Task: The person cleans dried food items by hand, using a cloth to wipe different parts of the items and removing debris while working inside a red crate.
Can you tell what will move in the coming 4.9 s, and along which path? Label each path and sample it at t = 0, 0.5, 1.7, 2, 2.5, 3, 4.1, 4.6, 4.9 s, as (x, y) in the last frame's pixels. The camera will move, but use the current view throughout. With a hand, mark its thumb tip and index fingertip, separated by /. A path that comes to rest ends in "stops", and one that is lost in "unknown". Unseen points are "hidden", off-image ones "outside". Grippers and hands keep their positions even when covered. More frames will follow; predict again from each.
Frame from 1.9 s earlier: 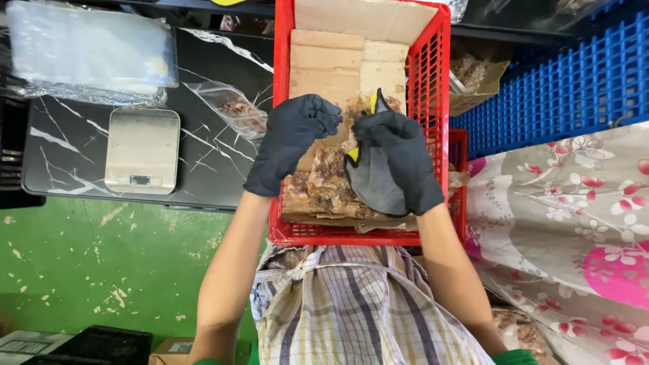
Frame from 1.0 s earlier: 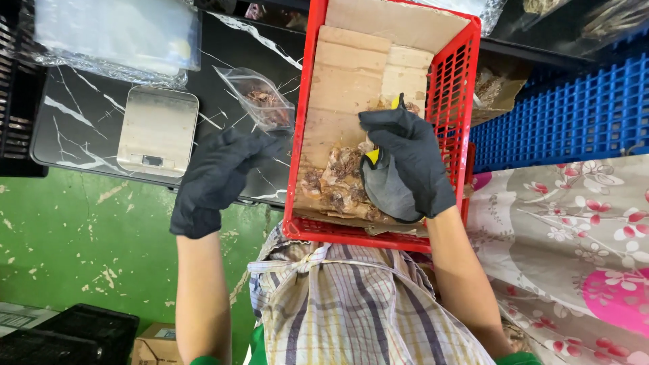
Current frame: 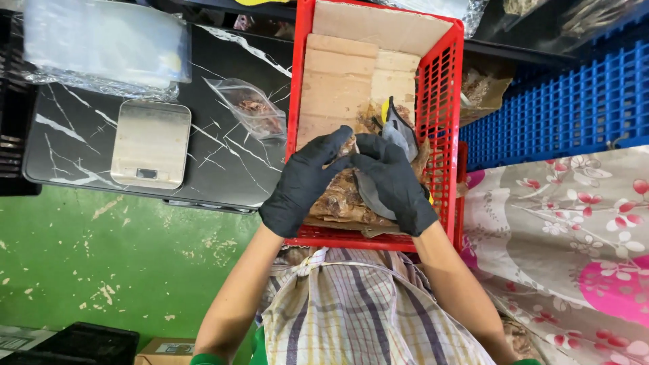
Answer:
pale dried squid piece: (349, 147) (353, 150) (357, 163) (357, 161) (364, 161) (390, 156) (379, 161) (366, 152) (366, 155)
left hand: (352, 158)/(350, 129) (356, 148)/(346, 139) (358, 152)/(353, 151) (358, 158)/(334, 158) (367, 162)/(354, 149) (358, 170)/(358, 153) (374, 146)/(365, 143) (355, 147)/(349, 153) (354, 147)/(350, 157)
right hand: (349, 156)/(349, 143) (368, 157)/(367, 134) (376, 163)/(372, 152) (375, 167)/(371, 161) (365, 162)/(369, 147) (380, 148)/(386, 138) (372, 159)/(378, 146) (377, 152)/(374, 149) (369, 152)/(373, 150)

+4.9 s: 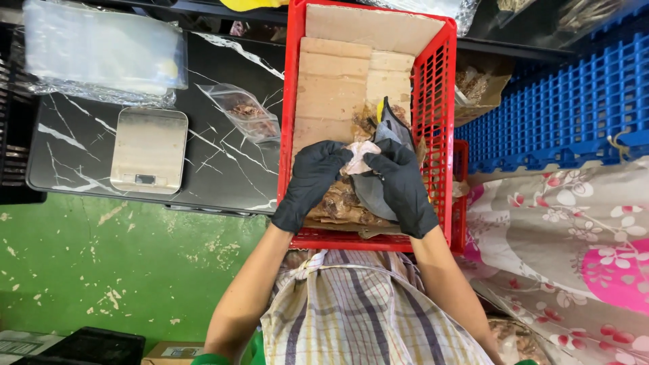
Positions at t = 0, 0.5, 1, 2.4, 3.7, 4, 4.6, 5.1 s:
grey and yellow cloth: (387, 152) (387, 152) (387, 152) (373, 170) (380, 173) (385, 174) (397, 156) (403, 156)
pale dried squid piece: (359, 157) (354, 162) (349, 149) (328, 160) (341, 150) (337, 154) (340, 144) (342, 143)
left hand: (347, 149)/(344, 159) (354, 155)/(350, 154) (345, 151)/(346, 147) (325, 164)/(320, 135) (333, 152)/(327, 141) (328, 156)/(323, 147) (343, 152)/(337, 138) (337, 152)/(337, 137)
right hand: (361, 154)/(365, 152) (352, 161)/(357, 152) (354, 154)/(352, 145) (378, 141)/(385, 129) (370, 141)/(365, 134) (409, 136)/(397, 157) (344, 151)/(343, 142) (345, 152)/(341, 152)

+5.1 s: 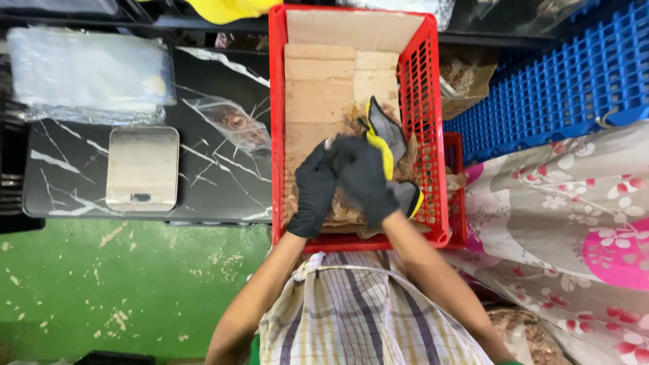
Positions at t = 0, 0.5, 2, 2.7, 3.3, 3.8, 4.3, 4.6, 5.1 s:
grey and yellow cloth: (388, 152) (378, 153) (336, 88) (336, 88) (336, 88) (336, 88) (329, 86) (331, 96) (340, 87)
small dried squid piece: hidden hidden (381, 157) (480, 156) hidden hidden hidden hidden hidden
broad pale dried squid piece: hidden hidden hidden hidden (367, 163) (362, 151) (321, 151) (323, 145) (328, 132)
left hand: (324, 153)/(323, 139) (317, 149)/(321, 143) (362, 157)/(369, 149) (363, 185)/(354, 175) (352, 157)/(351, 154) (365, 163)/(346, 140) (307, 146)/(292, 141) (330, 133)/(317, 124) (325, 128)/(323, 116)
right hand: (332, 153)/(327, 153) (375, 83)/(378, 84) (388, 160)/(384, 143) (480, 154)/(491, 152) (378, 158)/(380, 148) (382, 148)/(381, 144) (346, 100)/(351, 92) (326, 112)/(330, 120) (382, 42)/(369, 43)

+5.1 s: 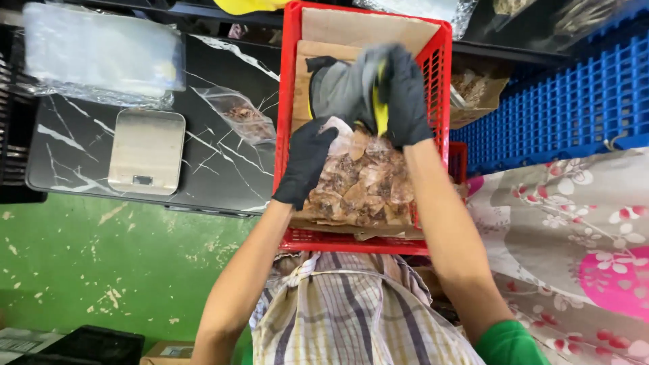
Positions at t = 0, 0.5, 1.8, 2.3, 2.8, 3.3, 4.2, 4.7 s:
broad pale dried squid piece: (338, 135) (468, 149) hidden hidden hidden hidden hidden hidden
tan dried squid piece: hidden hidden (333, 152) (344, 176) hidden hidden hidden hidden
long tan dried squid piece: hidden hidden hidden (390, 174) (375, 171) (400, 156) hidden hidden
white and orange dried squid piece: hidden hidden hidden hidden hidden hidden (354, 209) (367, 189)
left hand: (335, 130)/(334, 119) (370, 172)/(368, 170) (348, 158)/(338, 144) (362, 175)/(363, 162) (365, 175)/(367, 165) (388, 155)/(384, 123) (356, 201)/(355, 190) (366, 182)/(363, 176)
right hand: (399, 51)/(386, 50) (475, 155)/(481, 153) (367, 207)/(369, 191) (393, 174)/(387, 169) (384, 176)/(387, 172) (403, 161)/(406, 151) (442, 201)/(445, 195) (369, 189)/(384, 188)

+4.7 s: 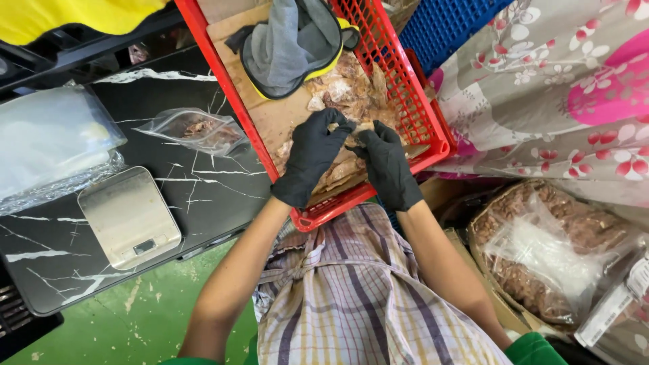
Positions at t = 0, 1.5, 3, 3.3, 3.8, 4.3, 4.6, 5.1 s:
white and orange dried squid piece: (357, 132) (407, 89) (388, 96) (391, 98) (402, 107) (375, 148) stops
left hand: (352, 126)/(347, 122) (337, 106)/(336, 103) (302, 77)/(329, 83) (346, 170)/(333, 152) (353, 146)/(348, 143) (356, 145)/(354, 112) (365, 131)/(363, 119) (369, 147)/(359, 125)
right hand: (359, 130)/(370, 123) (408, 76)/(411, 62) (408, 98)/(403, 92) (408, 97)/(405, 92) (416, 106)/(411, 71) (373, 134)/(362, 118) (379, 131)/(369, 117) (374, 131)/(364, 107)

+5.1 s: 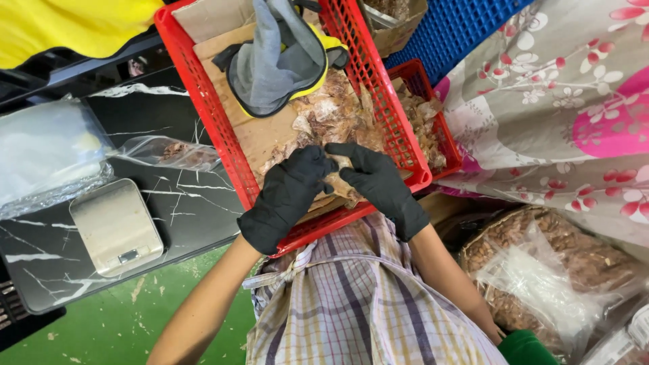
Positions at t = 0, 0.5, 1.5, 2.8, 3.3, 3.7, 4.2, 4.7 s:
white and orange dried squid piece: (341, 177) (346, 177) (345, 134) hidden hidden hidden hidden hidden
round pinkish dried squid piece: hidden hidden hidden hidden (301, 162) (307, 163) (282, 146) (286, 150)
left hand: (337, 178)/(330, 154) (331, 196)/(335, 168) (345, 145)/(327, 143) (306, 160)/(305, 136) (291, 155)/(292, 157) (284, 159)/(285, 147) (258, 136)/(260, 139) (265, 140)/(270, 145)
right hand: (340, 164)/(331, 139) (341, 163)/(335, 137) (345, 137)/(349, 120) (323, 146)/(317, 138) (319, 172)/(325, 157) (316, 166)/(316, 161) (346, 123)/(342, 122) (353, 111)/(336, 128)

